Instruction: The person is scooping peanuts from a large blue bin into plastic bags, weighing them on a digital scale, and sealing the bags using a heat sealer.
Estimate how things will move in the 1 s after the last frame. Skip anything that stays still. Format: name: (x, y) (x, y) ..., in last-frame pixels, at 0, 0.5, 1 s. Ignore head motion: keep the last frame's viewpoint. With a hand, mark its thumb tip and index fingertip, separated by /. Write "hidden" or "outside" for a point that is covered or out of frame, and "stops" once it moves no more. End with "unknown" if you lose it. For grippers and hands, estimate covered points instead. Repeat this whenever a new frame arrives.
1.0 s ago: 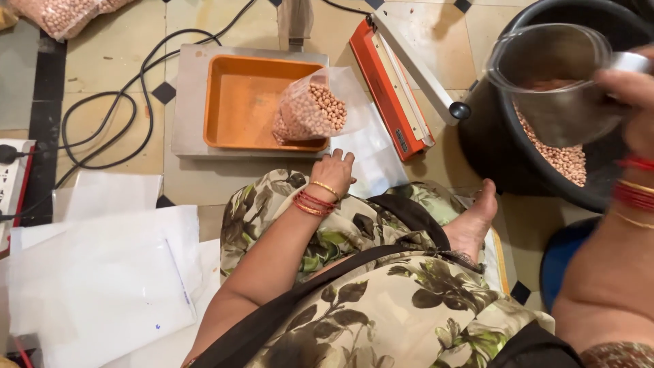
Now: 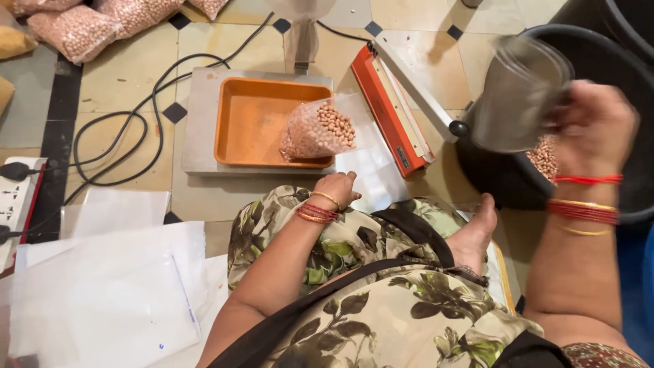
steel mug: (516, 94) (568, 154) (568, 154)
right hand: (579, 91)/(579, 98) (425, 135)/(424, 125) (329, 122)/(326, 115)

